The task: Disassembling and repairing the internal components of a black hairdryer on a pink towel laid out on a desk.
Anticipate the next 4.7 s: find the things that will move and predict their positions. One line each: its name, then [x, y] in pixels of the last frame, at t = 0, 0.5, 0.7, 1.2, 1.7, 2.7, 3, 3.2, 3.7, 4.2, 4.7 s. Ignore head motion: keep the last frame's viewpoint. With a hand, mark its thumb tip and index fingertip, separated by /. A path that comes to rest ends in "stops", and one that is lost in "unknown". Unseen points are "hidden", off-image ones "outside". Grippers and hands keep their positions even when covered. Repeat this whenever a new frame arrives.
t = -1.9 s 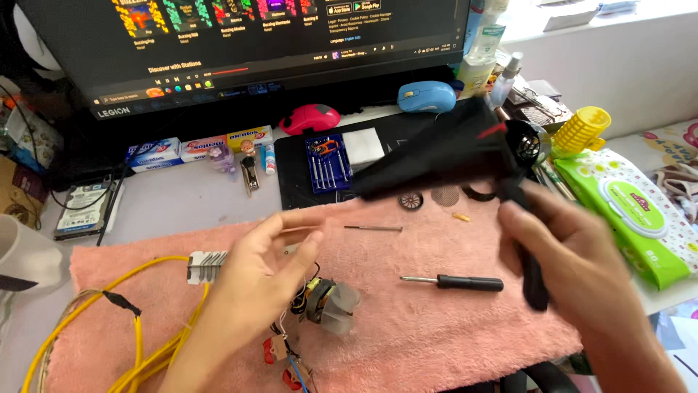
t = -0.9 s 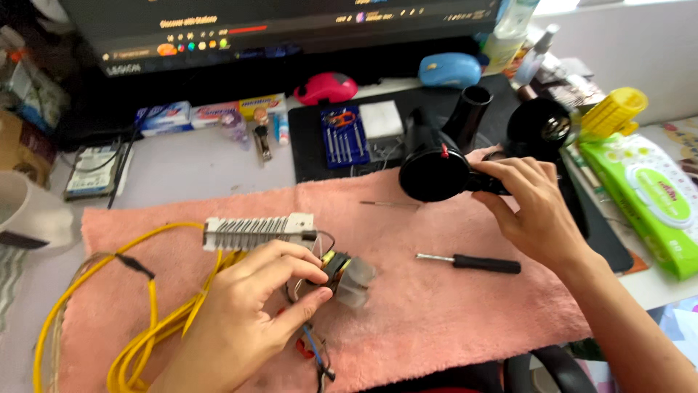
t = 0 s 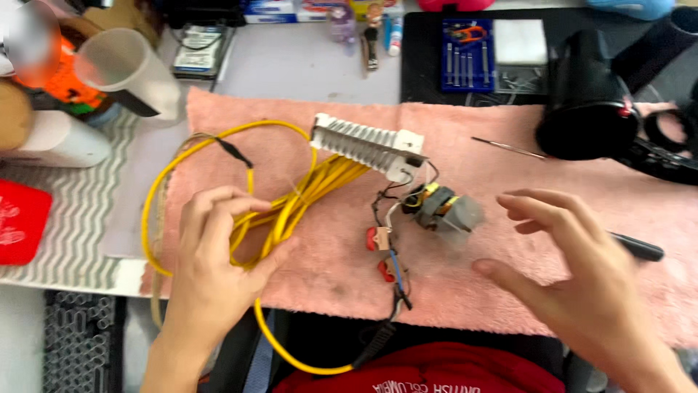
coiled yellow power cord: [292, 205] [282, 199] [245, 180] [241, 187] stops
motor with translucent fan: [443, 210] [455, 207] [480, 198] [473, 204] stops
tan wired switch assembly: [383, 249] [383, 249] [383, 249] [383, 249] [383, 247] [402, 216] [413, 230] [409, 231] [405, 231] [387, 225] [402, 236]
red switch cap: [371, 238] [371, 238] [371, 238] [371, 238] [371, 238] [397, 197] [409, 214] [402, 215] [397, 216] [379, 208] [409, 221]
thin silver precision screwdriver: [509, 147] [509, 147] [509, 147] [509, 147] [509, 147] [509, 147] [509, 147] [509, 147] [497, 145] [540, 149] [576, 194]
left hand: [288, 236]/[266, 206] [293, 211]/[277, 162] [260, 195]/[234, 151] [326, 221]/[302, 209] [385, 317]/[374, 315] [387, 252]/[405, 232] [410, 256]/[423, 234] [406, 255]/[418, 229] [389, 252]/[408, 228] [374, 208]/[403, 222] [400, 212]/[418, 226]
right hand: [482, 266]/[506, 198] [456, 239]/[467, 191] [479, 229]/[494, 184] [490, 250]/[518, 192] [459, 303]/[459, 294] [405, 249]/[375, 241] [429, 272]/[403, 249] [503, 232]/[485, 222] [514, 161]/[504, 146] [536, 138]/[531, 129] [555, 181]/[549, 166]

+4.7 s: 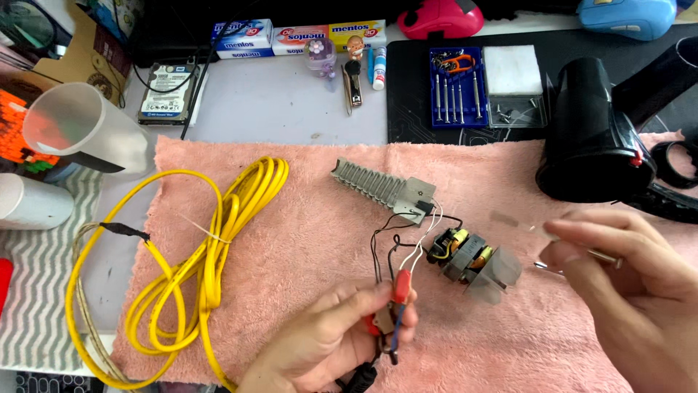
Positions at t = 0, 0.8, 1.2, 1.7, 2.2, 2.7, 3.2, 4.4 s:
tan wired switch assembly: [395, 302] [399, 302] [397, 306] [399, 302] [396, 305] [389, 301] [381, 299] [376, 309]
red switch cap: [401, 285] [401, 293] [400, 295] [402, 292] [398, 294] [389, 290] [380, 288] [375, 296]
thin silver precision screwdriver: [583, 248] [488, 330] [464, 345] [437, 351] [448, 364] [413, 351] [415, 358] [444, 353]
left hand: [390, 288]/[412, 301] [384, 309]/[407, 309] [390, 309]/[415, 302] [393, 308]/[413, 296] [390, 311]/[412, 298] [386, 311]/[404, 298] [379, 309]/[398, 295] [369, 309]/[391, 295]
right hand: [563, 247]/[555, 230] [513, 342]/[487, 310] [485, 363]/[461, 340] [435, 385]/[418, 354] [460, 383]/[434, 359] outside/[403, 366] [410, 389]/[401, 359] [446, 364]/[428, 344]

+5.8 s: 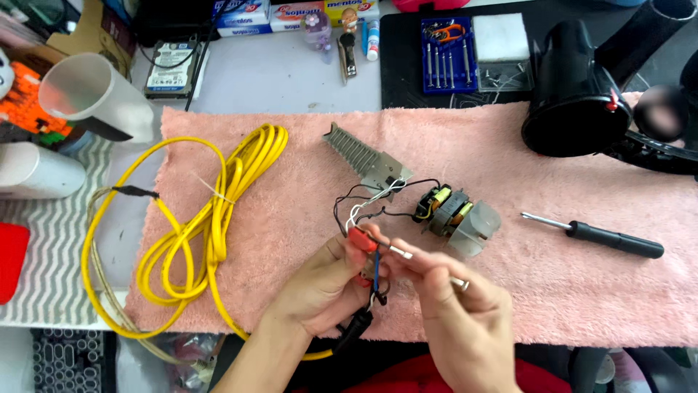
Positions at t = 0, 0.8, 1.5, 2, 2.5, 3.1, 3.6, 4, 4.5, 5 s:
tan wired switch assembly: [365, 254] [390, 260] [394, 261] [392, 259] [395, 253] [392, 253] [391, 251] [392, 251] [390, 255] [394, 260]
red switch cap: [362, 240] [402, 258] [410, 261] [408, 256] [407, 251] [395, 239] [400, 238] [403, 241] [401, 246] [404, 251]
thin silver precision screwdriver: [414, 260] [428, 273] [424, 276] [409, 285] [429, 270] [468, 294] [459, 267] [460, 253] [464, 244] [462, 239]
left hand: [355, 251]/[378, 234] [391, 262]/[401, 254] [399, 267]/[402, 263] [400, 266]/[401, 266] [397, 262]/[406, 256] [387, 256]/[395, 246] [391, 255]/[405, 243] [396, 257]/[399, 244] [396, 262]/[397, 254] [396, 269]/[400, 254]
right hand: [430, 277]/[414, 261] [401, 277]/[383, 238] [419, 281]/[395, 248] [411, 291]/[402, 254] [407, 272]/[397, 232] [454, 286]/[438, 279] [443, 259]/[433, 258] [437, 249]/[424, 251] [448, 245]/[428, 247] [451, 238]/[430, 244]

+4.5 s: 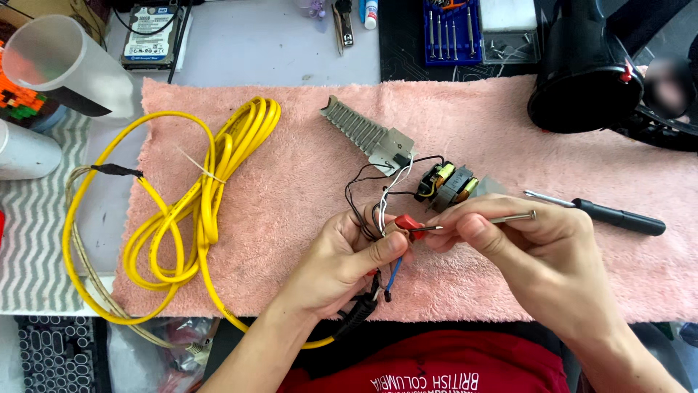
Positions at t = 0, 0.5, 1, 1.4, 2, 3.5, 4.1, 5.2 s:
red switch cap: [409, 225] [412, 230] [419, 231] [433, 237] [563, 115] hidden hidden hidden
thin silver precision screwdriver: [480, 222] [476, 217] [513, 212] [430, 249] [546, 142] [614, 218] [488, 268] [466, 274]
left hand: [404, 242]/[405, 234] [403, 249]/[407, 234] [405, 242]/[415, 234] [409, 244]/[413, 231] [397, 232]/[411, 215] [384, 238]/[408, 222] [386, 241]/[409, 216] [390, 246]/[407, 228]
right hand: [462, 223]/[441, 226] [464, 216]/[441, 222] [496, 220]/[459, 215] [436, 261]/[411, 222] [538, 146]/[520, 129] [671, 194]/[576, 222] [469, 261]/[450, 248] [448, 263]/[422, 254]

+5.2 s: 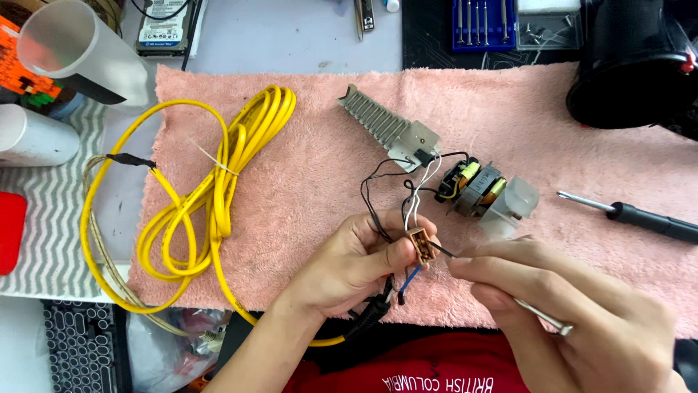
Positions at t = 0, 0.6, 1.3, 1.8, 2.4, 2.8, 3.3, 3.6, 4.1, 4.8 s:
motor with translucent fan: [486, 193] [486, 193] [486, 193] [486, 193] [514, 190] [497, 191] [499, 188] [500, 188] [497, 188] [501, 193]
gray coiled heating element: [390, 129] [390, 129] [390, 129] [390, 129] [416, 77] [438, 50] [519, 36] stops
tan wired switch assembly: [421, 246] [423, 247] [423, 241] [450, 196] [536, 130] [539, 106] [532, 115] [531, 122] [540, 130] [541, 124]
thin silver precision screwdriver: [504, 291] [482, 311] [506, 291] [620, 283] outside outside outside outside [660, 151] [676, 176]
left hand: [413, 250]/[431, 231] [415, 251]/[432, 231] [413, 247]/[425, 231] [442, 194]/[449, 195] [573, 127]/[548, 138] [558, 118]/[532, 132] [531, 108]/[530, 130] [529, 115]/[529, 136] [542, 122]/[532, 139] [561, 120]/[540, 135]
right hand: [483, 278]/[453, 266] [451, 293]/[436, 265] [487, 280]/[463, 267] [597, 270]/[566, 259] outside/[669, 253] outside/[678, 219] [695, 181]/[655, 157] outside/[650, 122] [636, 143]/[614, 126] [653, 166]/[641, 148]

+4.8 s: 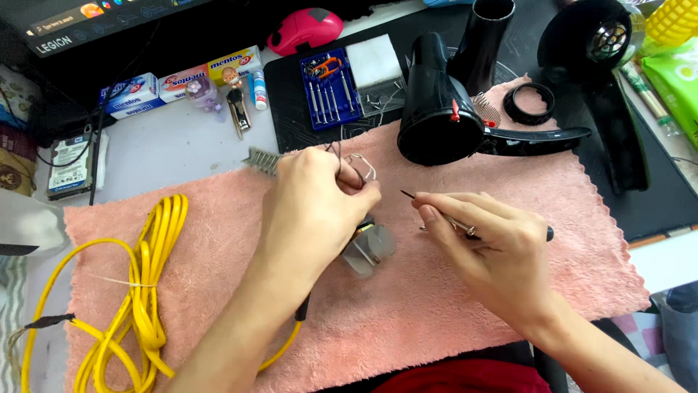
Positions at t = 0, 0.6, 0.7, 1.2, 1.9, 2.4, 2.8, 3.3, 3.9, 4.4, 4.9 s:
motor with translucent fan: [366, 245] [356, 241] [355, 237] [336, 237] [297, 256] [307, 260] stops
tan wired switch assembly: [358, 190] [366, 187] [353, 182] [327, 194] [295, 215] [310, 226] [321, 223] [332, 218] [343, 218] [320, 214] [316, 214]
thin silver precision screwdriver: [443, 214] [462, 221] [451, 224] [357, 265] [292, 301] [390, 217] [364, 225] [369, 212] [388, 212] [417, 209] [364, 250]
left hand: [369, 185]/[363, 198] [371, 179]/[368, 191] [353, 173]/[359, 184] [315, 185]/[335, 202] [302, 195]/[280, 236] [314, 212]/[321, 236] [325, 210]/[332, 233] [342, 205]/[327, 235] [349, 204]/[342, 231] [321, 198]/[315, 228] [317, 199]/[323, 224]
right hand: [426, 211]/[415, 198] [434, 217]/[426, 232] [431, 226]/[414, 232] [344, 296]/[337, 229] [273, 321]/[277, 263] [377, 218]/[370, 225] [348, 231]/[344, 229] [350, 216]/[346, 223] [374, 214]/[370, 223] [406, 208]/[396, 220] [343, 251]/[334, 239]

